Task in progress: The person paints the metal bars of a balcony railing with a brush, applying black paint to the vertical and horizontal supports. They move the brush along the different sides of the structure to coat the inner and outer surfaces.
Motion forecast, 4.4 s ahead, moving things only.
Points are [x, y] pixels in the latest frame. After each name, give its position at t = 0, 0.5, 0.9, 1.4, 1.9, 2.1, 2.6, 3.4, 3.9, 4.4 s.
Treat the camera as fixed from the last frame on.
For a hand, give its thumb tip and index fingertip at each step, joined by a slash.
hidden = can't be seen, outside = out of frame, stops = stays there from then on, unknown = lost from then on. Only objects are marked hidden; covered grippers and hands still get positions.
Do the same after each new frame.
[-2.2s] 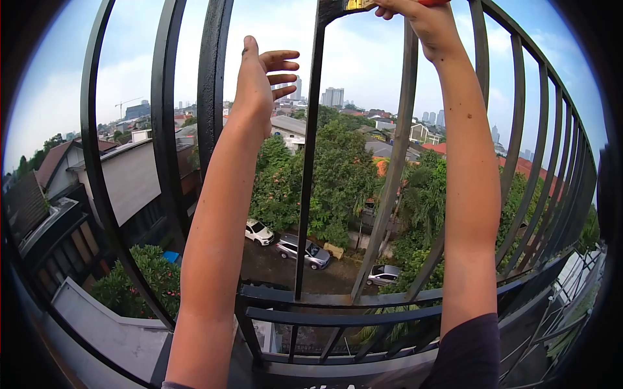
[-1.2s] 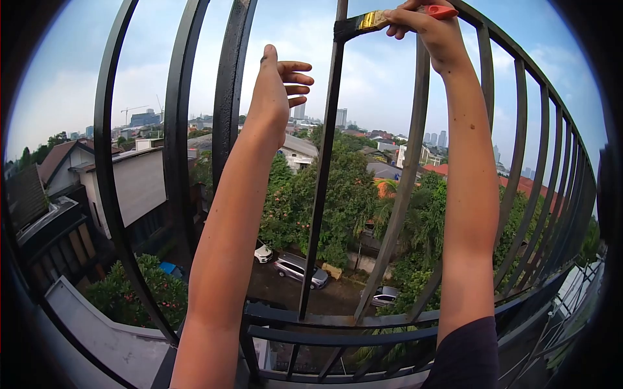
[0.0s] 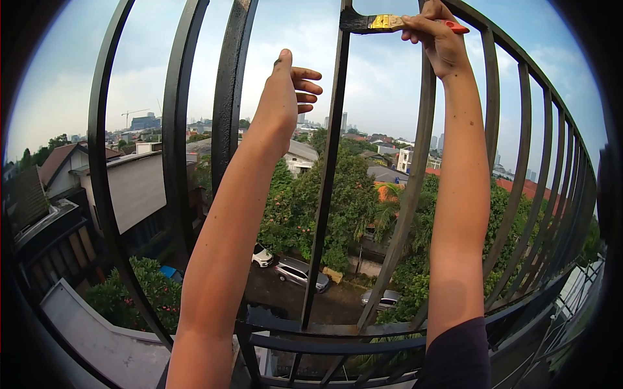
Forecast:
paintbrush with orange-tipped handle: [401, 23] [402, 3] outside outside outside outside outside outside [386, 13] [432, 195]
left hand: [280, 53]/[320, 84] [304, 34]/[334, 65] [308, 33]/[333, 61] [311, 40]/[334, 61] [293, 40]/[333, 63] [298, 45]/[329, 68] [307, 57]/[331, 77] [285, 78]/[297, 93] [287, 99]/[305, 114] [247, 167]/[272, 168]
right hand: [409, 17]/[427, 18] outside outside outside outside outside outside outside [396, 1]/outside [387, 173]/[402, 185]

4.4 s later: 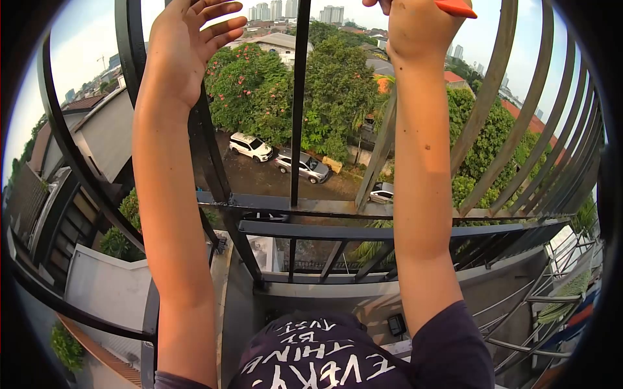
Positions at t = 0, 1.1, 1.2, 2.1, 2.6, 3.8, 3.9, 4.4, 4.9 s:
paintbrush with orange-tipped handle: [446, 6] [320, 243] [311, 246] [297, 246] [299, 238] [311, 237] [309, 239] [301, 238] [296, 237]
left hand: outside [259, 272]/[264, 274] [255, 276]/[260, 277] [255, 292]/[260, 292] [255, 296]/[260, 297] [242, 305]/[247, 307] stops
right hand: outside [315, 249]/[323, 265] [307, 252]/[316, 267] [293, 251]/[298, 262] [296, 244]/[303, 250] [308, 237]/[312, 247] [307, 238]/[311, 249] [301, 238]/[307, 250] [295, 235]/[299, 248]

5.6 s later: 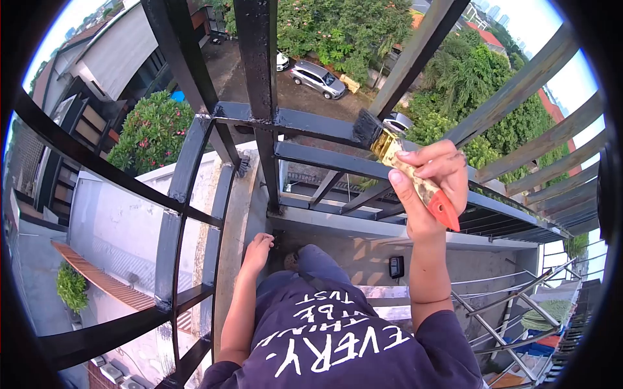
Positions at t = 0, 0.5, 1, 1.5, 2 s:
paintbrush with orange-tipped handle: [402, 165] [338, 91] [336, 89] [345, 94] [343, 128]
right hand: [386, 173]/[415, 174] [338, 104]/[339, 97] [335, 103]/[338, 96] [342, 107]/[348, 97] [331, 132]/[331, 124]

